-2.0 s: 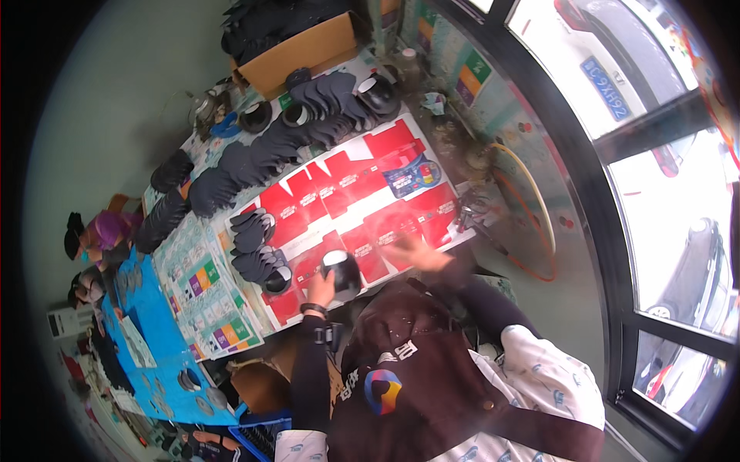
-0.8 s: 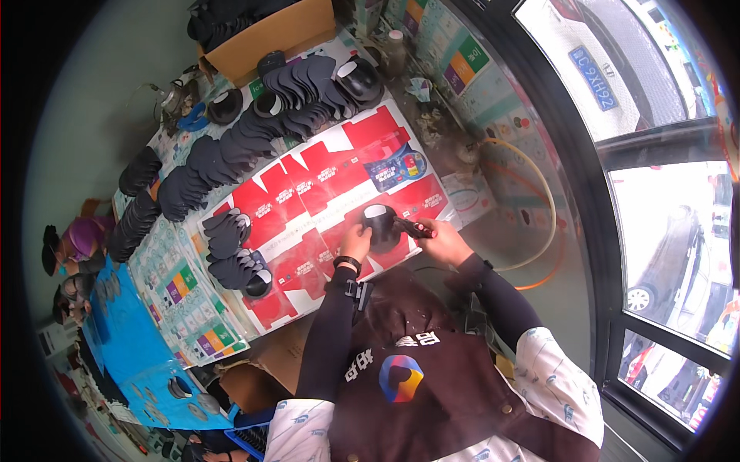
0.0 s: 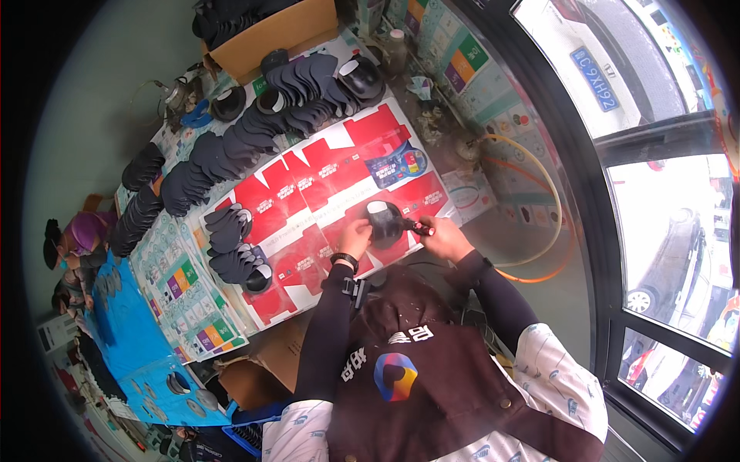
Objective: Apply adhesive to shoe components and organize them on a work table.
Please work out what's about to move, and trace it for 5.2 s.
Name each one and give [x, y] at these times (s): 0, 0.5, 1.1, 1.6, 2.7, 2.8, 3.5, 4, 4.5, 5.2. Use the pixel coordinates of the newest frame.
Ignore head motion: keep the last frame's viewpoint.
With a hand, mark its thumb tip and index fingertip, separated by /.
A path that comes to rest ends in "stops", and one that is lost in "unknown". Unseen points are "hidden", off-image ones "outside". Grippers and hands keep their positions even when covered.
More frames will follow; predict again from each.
black adhesive spray gun: [417, 228] [422, 220] [420, 227] [423, 235] [409, 245] [412, 234] [396, 218] [400, 218] [400, 232] [411, 227]
left hand: [369, 226]/[368, 221] [376, 224]/[372, 220] [365, 220]/[364, 221] [379, 225]/[369, 221] [364, 226]/[357, 221] [361, 227]/[355, 222] [333, 227]/[333, 225] [327, 229]/[326, 227] [337, 230]/[336, 228] [361, 227]/[358, 230]
right hand: [420, 232]/[420, 227] [426, 228]/[425, 224] [417, 228]/[417, 229] [425, 240]/[421, 237] [414, 248]/[411, 245] [412, 244]/[409, 240] [398, 225]/[396, 216] [401, 226]/[397, 215] [403, 236]/[395, 229] [418, 232]/[411, 230]

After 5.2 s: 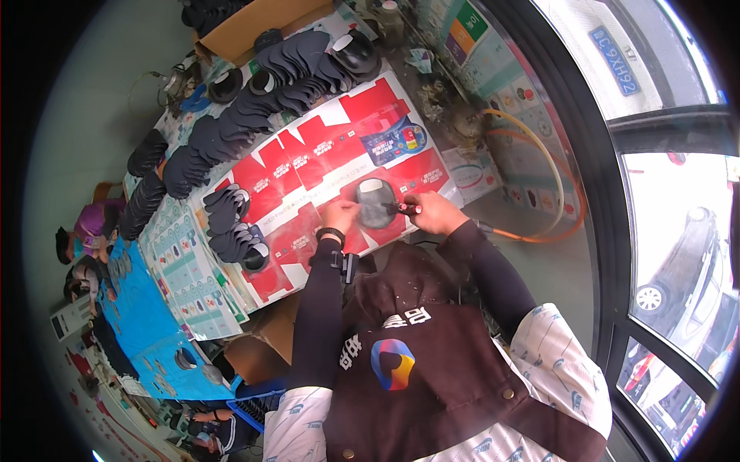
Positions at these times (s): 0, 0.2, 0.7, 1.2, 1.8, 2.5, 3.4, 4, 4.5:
black curved shoe piece with white patch: [376, 203] [380, 202] [263, 241] [188, 233] stops
black curved shoe piece with white patch: [256, 256] [256, 256] [256, 256] [256, 256] [256, 256] [253, 242] [351, 205] stops
black adhesive spray gun: [404, 208] [409, 214] [439, 182] [390, 203] [399, 238] [404, 226] [375, 207] [371, 194] [377, 203]
left hand: [359, 205]/[356, 208] [365, 205]/[361, 206] [259, 248]/[262, 243] [189, 248]/[189, 245] [224, 237]/[209, 224] [260, 249]/[260, 244] [345, 210]/[331, 200] [338, 206]/[339, 205] [341, 204]/[342, 203]
right hand: [412, 213]/[407, 211] [414, 214]/[410, 212] [447, 199]/[437, 187] [400, 222]/[390, 207] [406, 259]/[396, 242] [410, 250]/[401, 233] [383, 216]/[378, 206] [373, 195]/[377, 196] [384, 205]/[383, 202]

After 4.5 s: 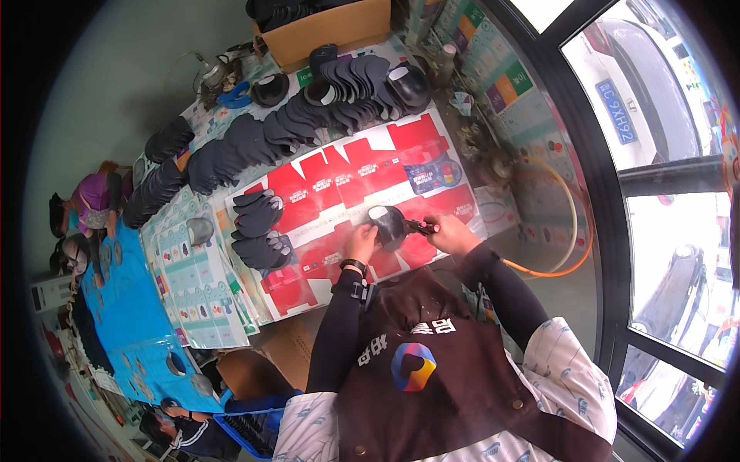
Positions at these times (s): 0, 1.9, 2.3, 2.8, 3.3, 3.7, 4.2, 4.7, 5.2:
right hand: [429, 229]/[426, 227] [423, 227]/[418, 225] [423, 230]/[420, 228] [426, 235]/[422, 229] [426, 226]/[423, 225] [427, 235]/[426, 233] [429, 245]/[424, 234] stops

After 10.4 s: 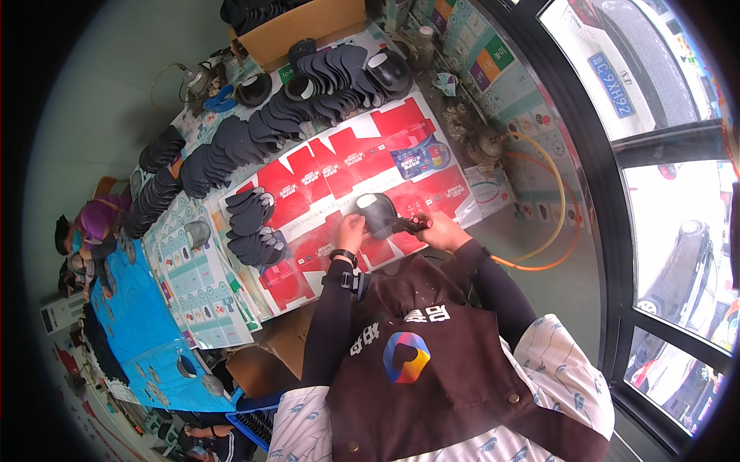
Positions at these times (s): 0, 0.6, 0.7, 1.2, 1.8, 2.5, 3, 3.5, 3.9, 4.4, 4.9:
black adhesive spray gun: [412, 225] [410, 223] [411, 221] [411, 221] [410, 228] [413, 219] [412, 227] [402, 215] [388, 210] [389, 204] [387, 214]
left hand: [362, 216]/[360, 215] [362, 215]/[359, 214] [362, 215]/[359, 213] [362, 215]/[359, 214] [362, 216]/[359, 215] [375, 216]/[363, 213] [376, 216]/[363, 214] [361, 222]/[348, 216] [334, 233]/[330, 231] [301, 251]/[301, 251] [312, 248]/[312, 245]
right hand: [416, 231]/[414, 228] [415, 229]/[414, 225] [415, 229]/[415, 223] [416, 228]/[414, 222] [417, 232]/[414, 229] [425, 228]/[422, 222] [421, 233]/[419, 227] [405, 230]/[400, 221] [391, 217]/[390, 213] [394, 214]/[390, 212] [396, 221]/[393, 215]

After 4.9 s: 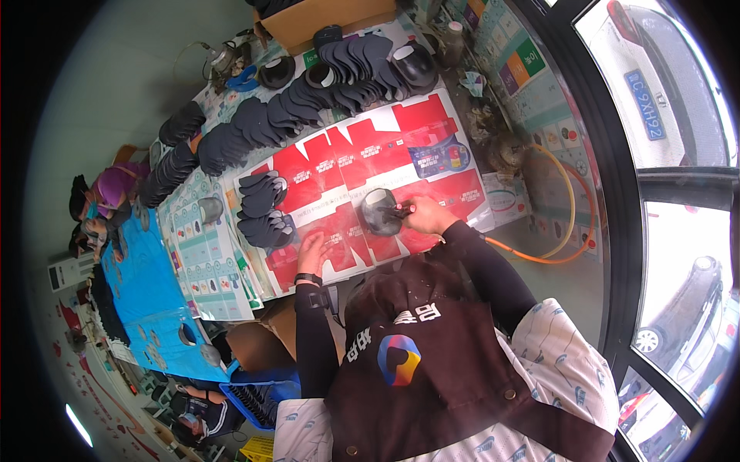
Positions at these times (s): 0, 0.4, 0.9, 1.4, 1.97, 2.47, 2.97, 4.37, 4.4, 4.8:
black curved shoe piece with white patch: [380, 213] [380, 213] [380, 213] [381, 213] [245, 237] [216, 234] stops
black adhesive spray gun: [397, 211] [401, 218] [407, 216] [420, 209] [453, 207] [410, 224] [396, 228] [419, 193] [419, 193] [412, 178]
left hand: [320, 236]/[321, 232] [326, 231]/[327, 229] [344, 217]/[346, 218] [361, 220]/[360, 224] [245, 250]/[247, 252] [217, 246]/[218, 242] [233, 254]/[235, 255] [261, 321]/[265, 315] [259, 321]/[264, 314] [241, 324]/[250, 317]
right hand: [405, 220]/[403, 213] [408, 224]/[407, 217] [410, 220]/[408, 215] [428, 219]/[424, 211] [459, 223]/[451, 213] [416, 241]/[407, 230] [398, 247]/[397, 233] [422, 206]/[418, 197] [421, 206]/[418, 196] [419, 192]/[417, 184]

